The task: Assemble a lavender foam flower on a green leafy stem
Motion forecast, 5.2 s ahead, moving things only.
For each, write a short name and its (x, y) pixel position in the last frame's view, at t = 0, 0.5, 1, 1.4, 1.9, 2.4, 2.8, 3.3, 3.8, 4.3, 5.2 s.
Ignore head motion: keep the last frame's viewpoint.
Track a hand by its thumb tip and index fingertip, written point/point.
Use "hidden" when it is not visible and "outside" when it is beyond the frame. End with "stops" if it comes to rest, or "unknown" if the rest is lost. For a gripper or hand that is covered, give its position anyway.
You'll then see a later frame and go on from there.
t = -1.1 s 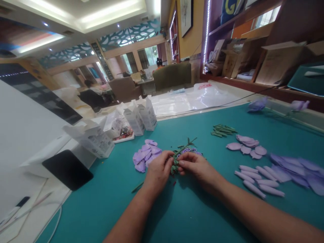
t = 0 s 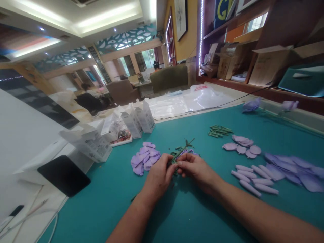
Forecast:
green leafy flower stem: (166, 167) (167, 168) (167, 168) (167, 168) (167, 168) (167, 167) (168, 167) (168, 166) (167, 164) (157, 161) (161, 162)
left hand: (175, 164)/(175, 162) (175, 164)/(174, 164) (175, 164)/(174, 164) (175, 164)/(173, 164) (175, 165)/(174, 165) (175, 165)/(174, 165) (175, 164)/(174, 165) (175, 163)/(174, 165) (172, 161)/(171, 164) (165, 156)/(163, 159) (167, 159)/(168, 159)
right hand: (175, 164)/(179, 162) (175, 163)/(178, 163) (175, 163)/(178, 163) (175, 164)/(179, 163) (175, 163)/(179, 163) (175, 163)/(180, 164) (175, 162)/(179, 164) (174, 163)/(178, 165) (180, 155)/(183, 157) (198, 153)/(195, 155) (199, 165)/(196, 167)

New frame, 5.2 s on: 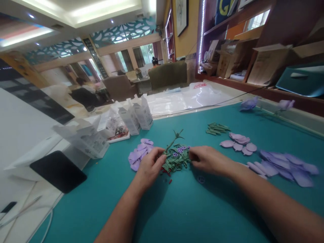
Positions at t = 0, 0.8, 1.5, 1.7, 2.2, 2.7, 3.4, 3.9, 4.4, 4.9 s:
green leafy flower stem: (159, 159) (162, 161) (163, 161) (163, 161) (164, 160) (166, 162) (162, 158) (164, 162) (156, 158) (157, 157)
left hand: (166, 156)/(166, 156) (170, 159)/(172, 159) (171, 160)/(172, 159) (171, 159)/(172, 159) (170, 158)/(171, 160) (173, 159)/(173, 161) (169, 157)/(170, 156) (171, 159)/(172, 162) (164, 153)/(164, 155) (164, 153)/(164, 156)
right hand: (196, 162)/(194, 164) (174, 158)/(178, 159) (174, 157)/(179, 158) (174, 156)/(179, 158) (174, 160)/(177, 158) (175, 160)/(179, 159) (177, 151)/(177, 155) (176, 155)/(180, 159) (180, 147)/(182, 152) (176, 181)/(173, 184)

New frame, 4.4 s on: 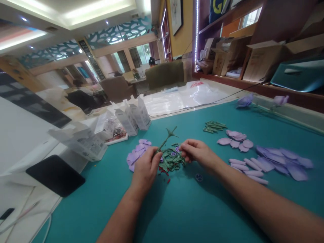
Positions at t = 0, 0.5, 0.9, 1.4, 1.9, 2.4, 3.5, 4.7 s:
green leafy flower stem: (153, 158) (154, 157) (156, 157) (157, 158) (159, 160) (161, 160) (161, 160) (164, 164)
left hand: (161, 153)/(162, 155) (161, 153)/(161, 156) (163, 154)/(163, 157) (166, 157)/(165, 159) (167, 158)/(166, 162) (168, 159)/(167, 165) (168, 159)/(168, 166) (170, 163)/(169, 170)
right hand: (177, 146)/(180, 152) (174, 180)/(171, 184) (175, 180)/(177, 184) (175, 170)/(175, 167) (173, 158)/(174, 157) (173, 158)/(176, 160) (176, 158)/(176, 161) (171, 159)/(176, 161)

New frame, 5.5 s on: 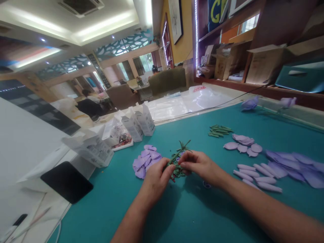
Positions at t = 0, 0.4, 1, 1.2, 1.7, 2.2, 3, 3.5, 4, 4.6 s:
right hand: (178, 166)/(181, 164) (183, 165)/(183, 169) (183, 166)/(182, 169) (183, 166)/(183, 171) (183, 168)/(184, 172) (183, 170)/(185, 173) (180, 165)/(179, 165) (180, 164)/(180, 166) (179, 165)/(180, 166) (190, 143)/(190, 146)

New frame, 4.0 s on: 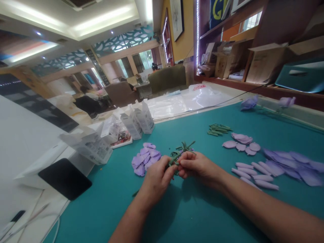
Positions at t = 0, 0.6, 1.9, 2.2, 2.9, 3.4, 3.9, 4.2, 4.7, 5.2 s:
green leafy flower stem: (167, 165) (162, 165) (153, 163) (155, 164) (160, 164) (163, 166) stops
left hand: (174, 166)/(172, 172) (172, 165)/(169, 166) (164, 157)/(160, 165) (166, 158)/(162, 166) (170, 161)/(167, 169) (173, 163)/(168, 170) (172, 164)/(164, 172) (172, 164)/(165, 172) (173, 165)/(168, 173) (173, 164)/(170, 170)
right hand: (179, 162)/(179, 164) (189, 141)/(189, 144) (183, 167)/(178, 171) (183, 169)/(180, 171) (180, 162)/(182, 162) (177, 163)/(181, 162) (177, 166)/(180, 160) (177, 166)/(174, 160) (178, 167)/(175, 161) (177, 165)/(175, 158)

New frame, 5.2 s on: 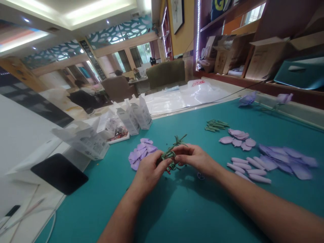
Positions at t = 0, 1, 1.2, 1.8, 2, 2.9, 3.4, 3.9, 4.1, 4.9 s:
green leafy flower stem: (160, 160) (158, 156) (158, 155) (165, 168) (165, 168) (155, 173) (158, 175) (160, 174) stops
left hand: (169, 159)/(166, 165) (165, 155)/(167, 156) (163, 155)/(165, 151) (168, 153)/(166, 151) (158, 145)/(164, 149) (152, 145)/(155, 154) (157, 143)/(160, 154) (160, 144)/(167, 154) (160, 146)/(171, 152) (169, 153)/(169, 153)
right hand: (173, 160)/(171, 153) (175, 151)/(174, 150) (171, 160)/(170, 160) (168, 189)/(175, 190) (168, 190)/(177, 191) (176, 158)/(177, 163) (180, 159)/(182, 158) (180, 157)/(183, 158) (181, 156)/(182, 158) (181, 152)/(181, 155)

